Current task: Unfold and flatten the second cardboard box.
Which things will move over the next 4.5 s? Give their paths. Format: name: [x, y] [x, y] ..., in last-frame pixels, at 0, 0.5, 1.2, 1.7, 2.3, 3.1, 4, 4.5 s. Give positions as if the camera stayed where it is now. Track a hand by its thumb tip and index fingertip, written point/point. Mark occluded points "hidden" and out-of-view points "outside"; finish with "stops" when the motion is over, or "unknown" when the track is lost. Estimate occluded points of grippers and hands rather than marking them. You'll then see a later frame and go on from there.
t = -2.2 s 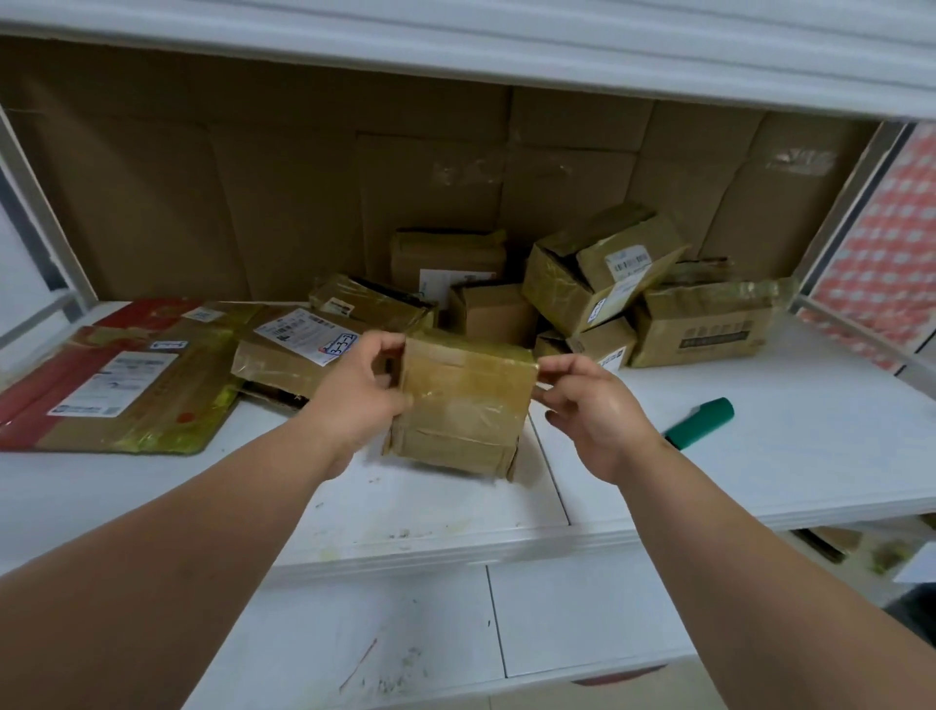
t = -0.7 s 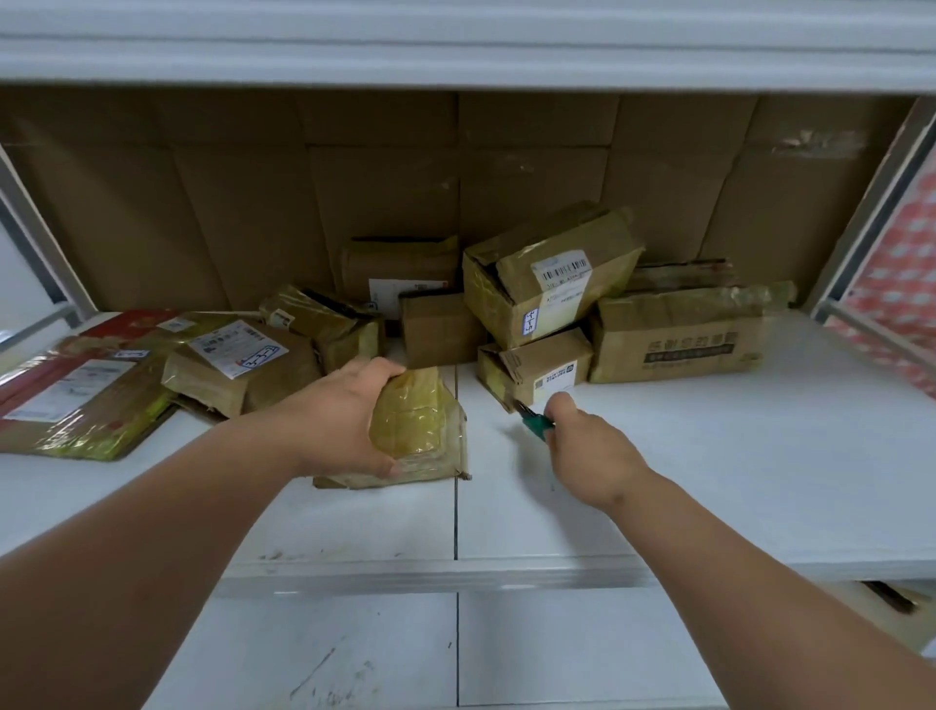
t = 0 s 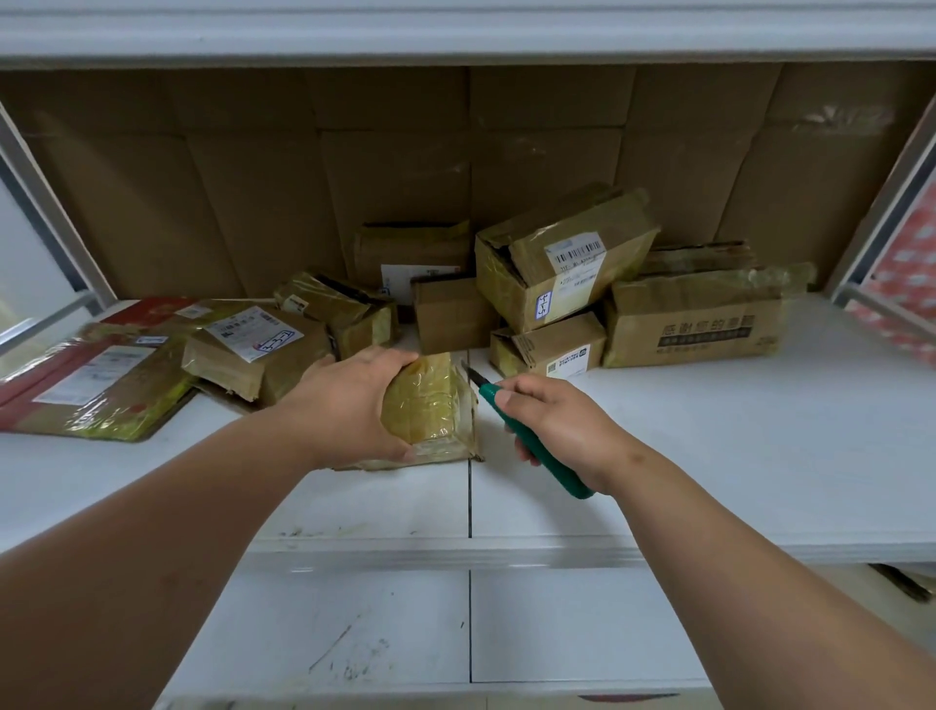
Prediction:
small cardboard box covered in yellow tape: [415, 413] [414, 411] [413, 410] [412, 411] [413, 412] [411, 413] [422, 450] [431, 458]
green utility knife: [532, 438] [524, 444] [516, 433] [526, 419] [534, 450] [534, 484] [509, 457] [519, 443]
left hand: [421, 453]/[418, 344] [424, 451]/[419, 344] [422, 450]/[417, 343] [423, 449]/[417, 340] [419, 458]/[419, 341] [416, 457]/[417, 342] [384, 395]/[396, 355] [396, 478]/[367, 424]
right hand: [497, 393]/[487, 406] [503, 381]/[493, 413] [501, 374]/[490, 403] [495, 365]/[492, 396] [502, 390]/[498, 425] [503, 418]/[495, 447] [454, 420]/[472, 410] [502, 396]/[492, 396]

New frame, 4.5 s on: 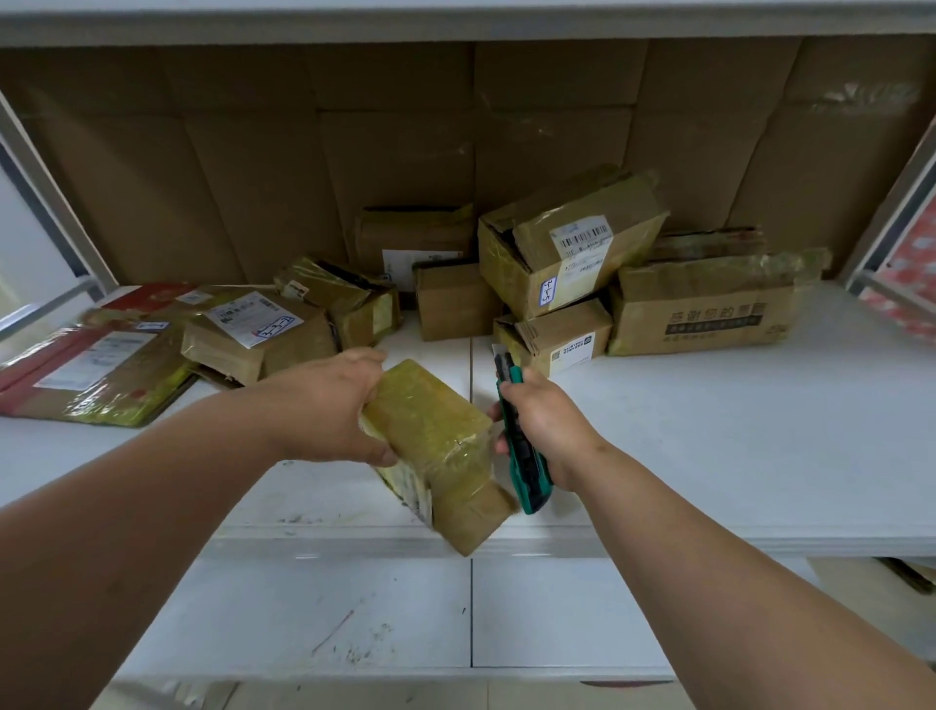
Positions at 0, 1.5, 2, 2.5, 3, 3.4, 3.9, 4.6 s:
green utility knife: [521, 432] [585, 458] [575, 470] [591, 485] [568, 492] [591, 463] [577, 477] [585, 464]
left hand: [396, 466]/[366, 412] [494, 466]/[470, 374] [496, 467]/[472, 383] [491, 469]/[469, 376] [492, 463]/[467, 377] [494, 463]/[467, 375] [496, 458]/[466, 378] [499, 457]/[466, 377]
right hand: [505, 384]/[495, 384] [542, 419]/[536, 423] [535, 426]/[535, 429] [542, 444]/[539, 447] [533, 441]/[531, 445] [560, 419]/[560, 424] [535, 429]/[535, 435] [541, 422]/[535, 428]

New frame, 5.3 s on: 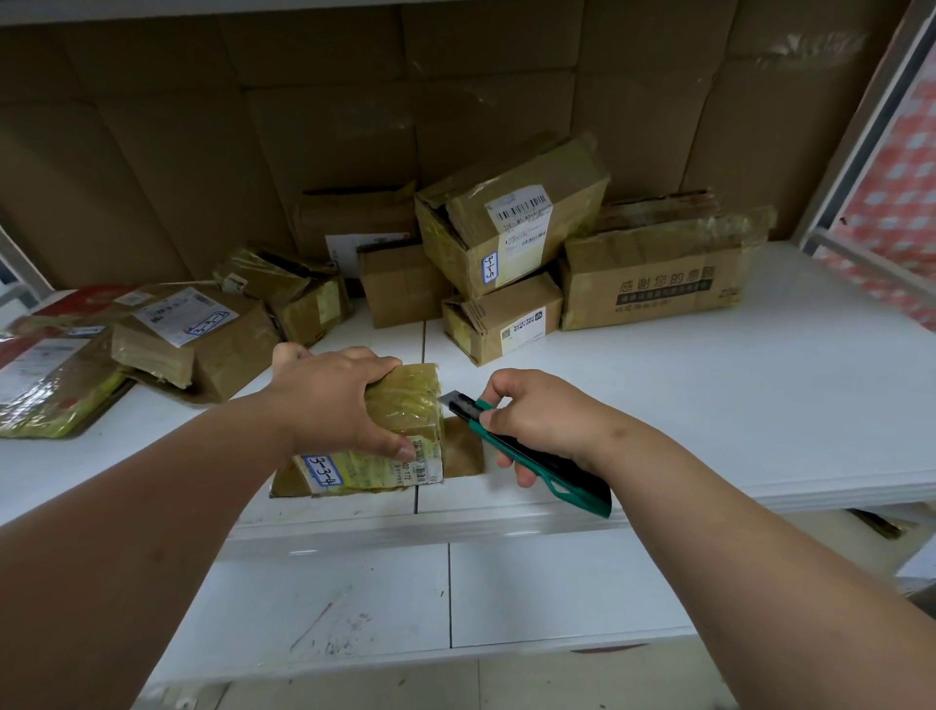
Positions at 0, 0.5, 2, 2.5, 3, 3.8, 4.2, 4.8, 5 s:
small cardboard box covered in yellow tape: [377, 432] [377, 432] [365, 435] [361, 439] [360, 439] [369, 430] stops
green utility knife: [528, 455] [519, 445] [304, 376] [260, 382] [252, 382] [453, 341] [527, 378] hidden hidden
left hand: [426, 444]/[406, 357] [426, 444]/[405, 354] [316, 463]/[321, 363] [318, 458]/[319, 361] [321, 457]/[320, 362] [323, 457]/[324, 363] [322, 454]/[326, 354] [335, 437]/[362, 362] [347, 434]/[355, 374]
right hand: [486, 411]/[485, 421] [478, 404]/[476, 410] [356, 359]/[319, 361] [331, 367]/[291, 375] [325, 365]/[305, 375] [459, 346]/[433, 371] [554, 374]/[539, 387] [416, 391]/[422, 375] [385, 423]/[405, 388]

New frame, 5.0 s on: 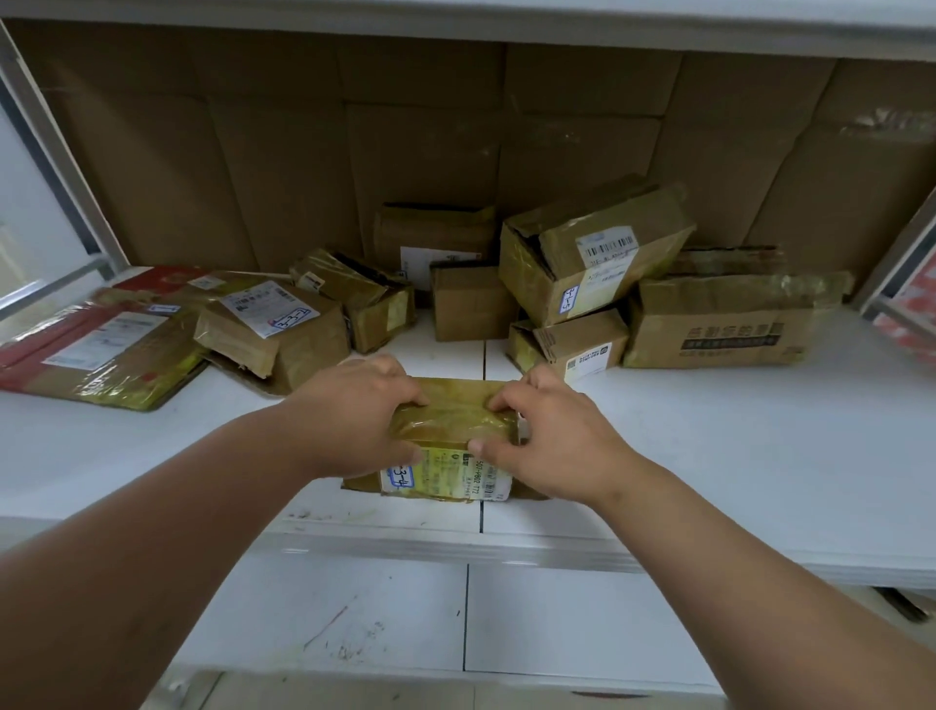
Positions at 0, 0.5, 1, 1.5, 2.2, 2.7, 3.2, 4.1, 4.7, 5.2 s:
small cardboard box covered in yellow tape: [448, 441] [448, 442] [455, 437] [446, 436] [434, 418] [441, 423] [447, 394] [429, 434] [434, 464] [435, 461]
left hand: [429, 446]/[437, 388] [433, 450]/[432, 403] [450, 450]/[458, 403] [447, 438]/[434, 394] [443, 470]/[418, 326] [435, 430]/[397, 333] [367, 372]/[369, 289] [376, 479]/[371, 424] [386, 466]/[414, 425] [432, 446]/[419, 404]
right hand: [470, 440]/[485, 408] [469, 451]/[485, 408] [500, 433]/[490, 415] [475, 417]/[492, 375] [449, 437]/[519, 327] [516, 404]/[514, 398] [526, 409]/[513, 388] [527, 477]/[472, 436] [469, 488]/[462, 438] [439, 449]/[444, 414]

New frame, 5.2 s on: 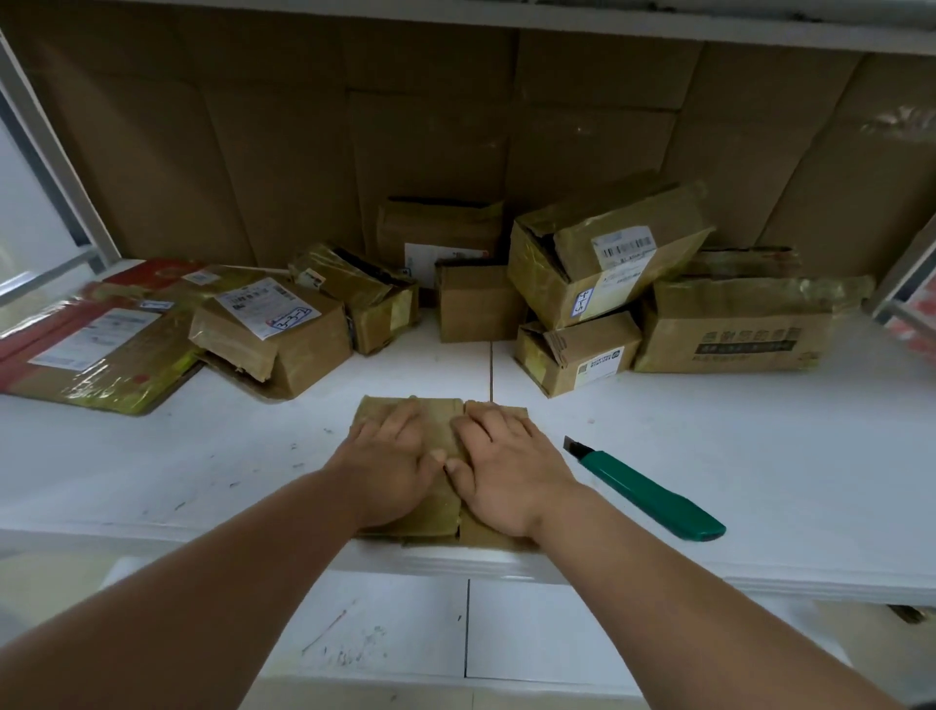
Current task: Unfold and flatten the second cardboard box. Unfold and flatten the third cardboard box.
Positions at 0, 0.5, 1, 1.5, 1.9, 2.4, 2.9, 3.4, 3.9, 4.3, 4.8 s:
small cardboard box covered in yellow tape: [442, 468] [441, 473] [437, 477] [441, 479] [461, 471] [362, 413] [139, 365] [136, 293] [162, 306] [141, 296] [135, 297]
left hand: [439, 453]/[425, 408] [453, 508]/[428, 420] [425, 462]/[429, 418] [458, 516]/[422, 425] [440, 504]/[421, 426] [294, 447]/[279, 367] outside/[1, 337] [76, 333]/[56, 258] [105, 353]/[112, 316] [135, 335]/[125, 290] [222, 332]/[222, 282]
right hand: [447, 457]/[451, 419] [448, 461]/[452, 413] [447, 475]/[447, 425] [468, 455]/[462, 409] [497, 456]/[515, 433] [393, 395]/[398, 359] [133, 404]/[145, 355] [110, 335]/[125, 298] [149, 334]/[158, 326] [136, 302]/[147, 299] [260, 365]/[282, 310]

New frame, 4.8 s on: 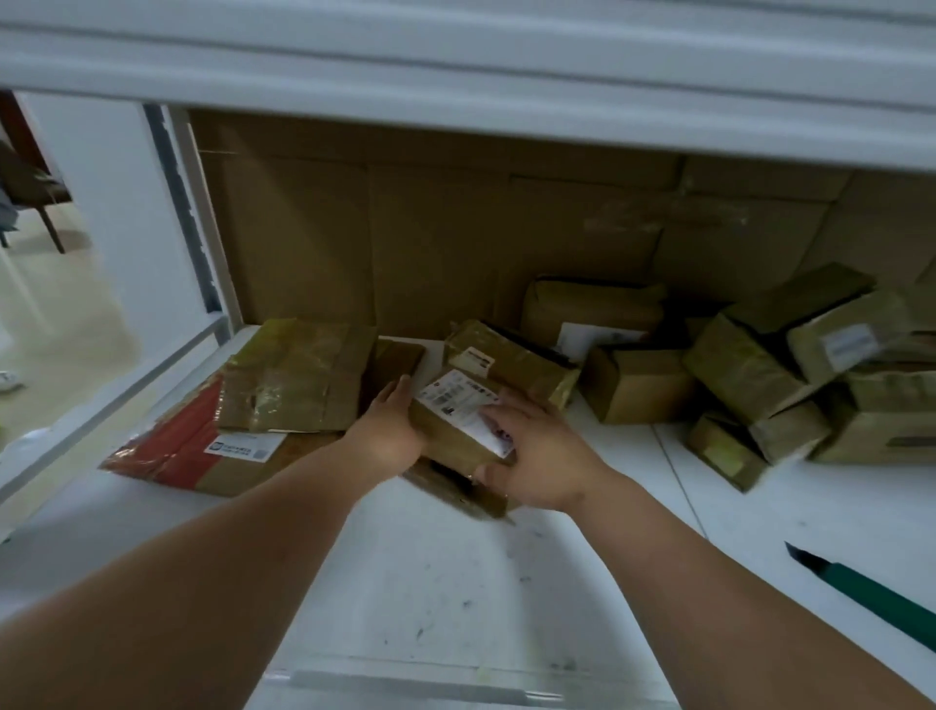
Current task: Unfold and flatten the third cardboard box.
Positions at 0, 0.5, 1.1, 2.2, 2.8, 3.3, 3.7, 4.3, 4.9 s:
green utility knife: [877, 600] [877, 600] [877, 600] [877, 600] [877, 600] [877, 600] [877, 600] [866, 599] [749, 563]
brown cardboard box with white label and blue sticker: [465, 435] [535, 466] [591, 559] [703, 549] [707, 576] [675, 572] [641, 570] [663, 557] [651, 530]
left hand: [423, 424]/[411, 368] [517, 494]/[482, 405] [560, 511]/[505, 494] [629, 543]/[606, 468] [623, 589]/[635, 482] [738, 578]/[609, 494] [684, 545]/[655, 478] [724, 610]/[679, 494] [692, 540]/[675, 485]
right hand: [475, 464]/[481, 400] [554, 510]/[570, 422] [652, 526]/[647, 526] [767, 529]/[749, 487] [842, 616]/[762, 507] [750, 562]/[730, 488] [780, 631]/[753, 623] [831, 577]/[826, 560] [811, 572]/[793, 578]

